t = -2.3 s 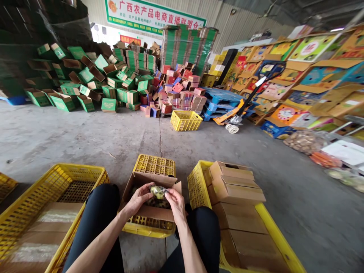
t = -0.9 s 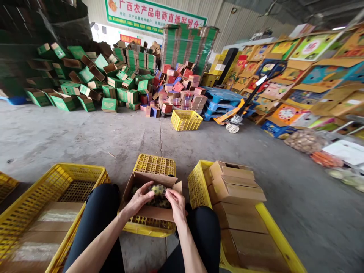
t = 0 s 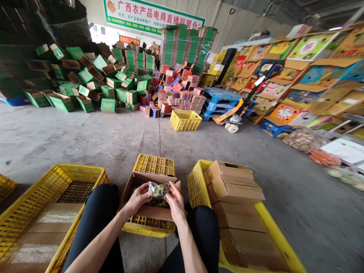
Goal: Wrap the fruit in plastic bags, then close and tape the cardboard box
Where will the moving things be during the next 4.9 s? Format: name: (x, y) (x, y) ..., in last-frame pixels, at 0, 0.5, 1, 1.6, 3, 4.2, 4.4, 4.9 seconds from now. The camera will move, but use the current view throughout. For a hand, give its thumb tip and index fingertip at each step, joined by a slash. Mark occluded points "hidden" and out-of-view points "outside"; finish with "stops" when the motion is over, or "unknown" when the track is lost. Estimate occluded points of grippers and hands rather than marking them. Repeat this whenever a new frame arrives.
green fruit in dotted plastic bag: (159, 190) (160, 192) (157, 189) (154, 190) (150, 192) (156, 194) stops
left hand: (152, 192)/(152, 183) (151, 191)/(152, 185) (151, 191)/(151, 183) (153, 194)/(155, 185) (149, 187)/(151, 184) (152, 191)/(154, 184) (154, 200)/(153, 184) (154, 197)/(154, 184)
right hand: (166, 193)/(169, 181) (167, 190)/(166, 189) (166, 191)/(165, 191) (160, 194)/(161, 196) (161, 192)/(161, 191) (163, 189)/(164, 195) (164, 189)/(164, 193) (165, 189)/(166, 193)

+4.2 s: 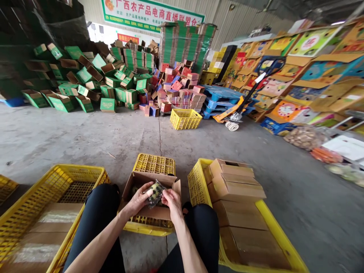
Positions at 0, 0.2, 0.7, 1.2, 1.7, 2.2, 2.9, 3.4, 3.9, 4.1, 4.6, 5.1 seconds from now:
green fruit in dotted plastic bag: (156, 193) (154, 192) (155, 191) (158, 193) (157, 193) (159, 191) (158, 188) (150, 187) (151, 189) (152, 189) (154, 188) (155, 191)
left hand: (152, 191)/(154, 183) (154, 199)/(153, 183) (154, 197)/(154, 183) (152, 189)/(155, 188) (150, 186)/(152, 188) (151, 188)/(152, 189) (150, 187)/(151, 186) (151, 189)/(152, 185) (150, 188)/(152, 185) (151, 188)/(153, 183) (151, 190)/(153, 183) (153, 192)/(156, 184)
right hand: (163, 189)/(164, 194) (164, 188)/(164, 192) (165, 189)/(166, 192) (166, 189)/(167, 191) (166, 188)/(168, 190) (168, 188)/(170, 187) (169, 188)/(169, 189) (154, 200)/(155, 201) (159, 193)/(159, 187) (159, 193)/(158, 190) (160, 193)/(160, 188) (161, 191)/(160, 192)

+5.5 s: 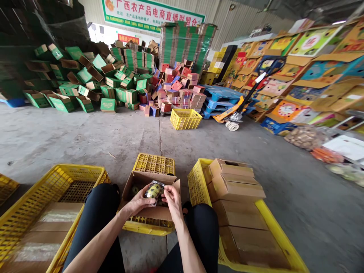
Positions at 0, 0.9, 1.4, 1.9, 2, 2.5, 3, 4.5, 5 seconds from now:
left hand: (154, 199)/(155, 183) (151, 189)/(152, 186) (150, 186)/(152, 186) (152, 190)/(155, 186) (153, 193)/(156, 188) (150, 186)/(151, 189) (152, 190)/(151, 179) (149, 186)/(150, 188) (146, 181)/(151, 182)
right hand: (163, 188)/(164, 187) (166, 189)/(163, 189) (167, 186)/(166, 184) (169, 186)/(167, 183) (170, 185)/(167, 183) (157, 198)/(158, 184) (164, 188)/(162, 189) (164, 189)/(165, 179) (164, 188)/(162, 185)

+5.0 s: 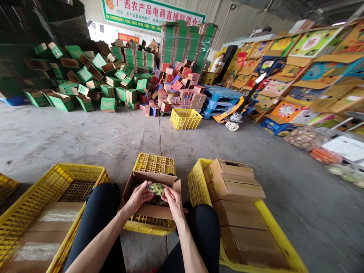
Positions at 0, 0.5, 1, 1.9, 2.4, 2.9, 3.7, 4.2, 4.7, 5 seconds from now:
green fruit in dotted plastic bag: (157, 189) (154, 188) (157, 191) (155, 192) (155, 193) (162, 196) (161, 194) hidden hidden hidden
green fruit in dotted plastic bag: hidden hidden hidden hidden hidden hidden hidden (147, 193) (155, 192) (157, 192)
left hand: (147, 181)/(152, 182) (154, 193)/(158, 186) (156, 195)/(157, 188) (151, 186)/(152, 190) (148, 184)/(151, 183) (142, 189)/(143, 185) (138, 196)/(140, 191) (144, 186)/(146, 187) (149, 184)/(150, 184) (146, 181)/(146, 185)
right hand: (165, 188)/(162, 185) (162, 189)/(159, 192) (162, 191)/(165, 181) (162, 192)/(162, 184) (158, 197)/(159, 186) (164, 191)/(165, 189) (162, 191)/(162, 188) (161, 192)/(160, 189) (162, 190)/(161, 191) (165, 188)/(164, 190)

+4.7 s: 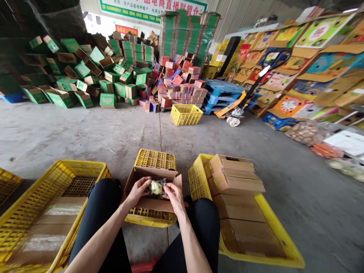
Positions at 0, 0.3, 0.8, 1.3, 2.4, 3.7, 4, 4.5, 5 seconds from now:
left hand: (150, 179)/(151, 179) (147, 177)/(148, 180) (150, 180)/(148, 183) (150, 180)/(149, 183) (151, 181)/(149, 184) (150, 180)/(152, 176) (151, 181)/(150, 178) (154, 187)/(154, 180) (152, 184)/(150, 176)
right hand: (164, 185)/(163, 186) (166, 183)/(165, 185) (167, 183)/(166, 184) (167, 182)/(166, 183) (170, 181)/(168, 181) (167, 184)/(167, 183) (165, 184)/(163, 184) (167, 183)/(166, 183) (165, 182)/(163, 180)

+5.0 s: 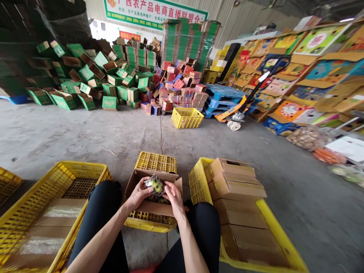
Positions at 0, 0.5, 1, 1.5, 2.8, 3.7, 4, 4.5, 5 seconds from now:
green fruit in dotted plastic bag: (156, 185) (155, 191) (155, 194) (154, 194) (158, 189) (158, 187) (160, 190) (157, 189) (160, 187)
left hand: (153, 187)/(151, 179) (154, 187)/(157, 182) (155, 186)/(161, 185) (152, 182)/(158, 185) (152, 184)/(153, 183) (154, 188)/(155, 183) (154, 188)/(156, 183) (152, 185)/(154, 186) (154, 190)/(155, 180)
right hand: (166, 185)/(164, 183) (162, 189)/(161, 186) (165, 188)/(164, 183) (163, 189)/(161, 189) (160, 194)/(164, 178) (164, 189)/(164, 184) (166, 186)/(166, 190) (162, 190)/(163, 180) (167, 186)/(164, 186)

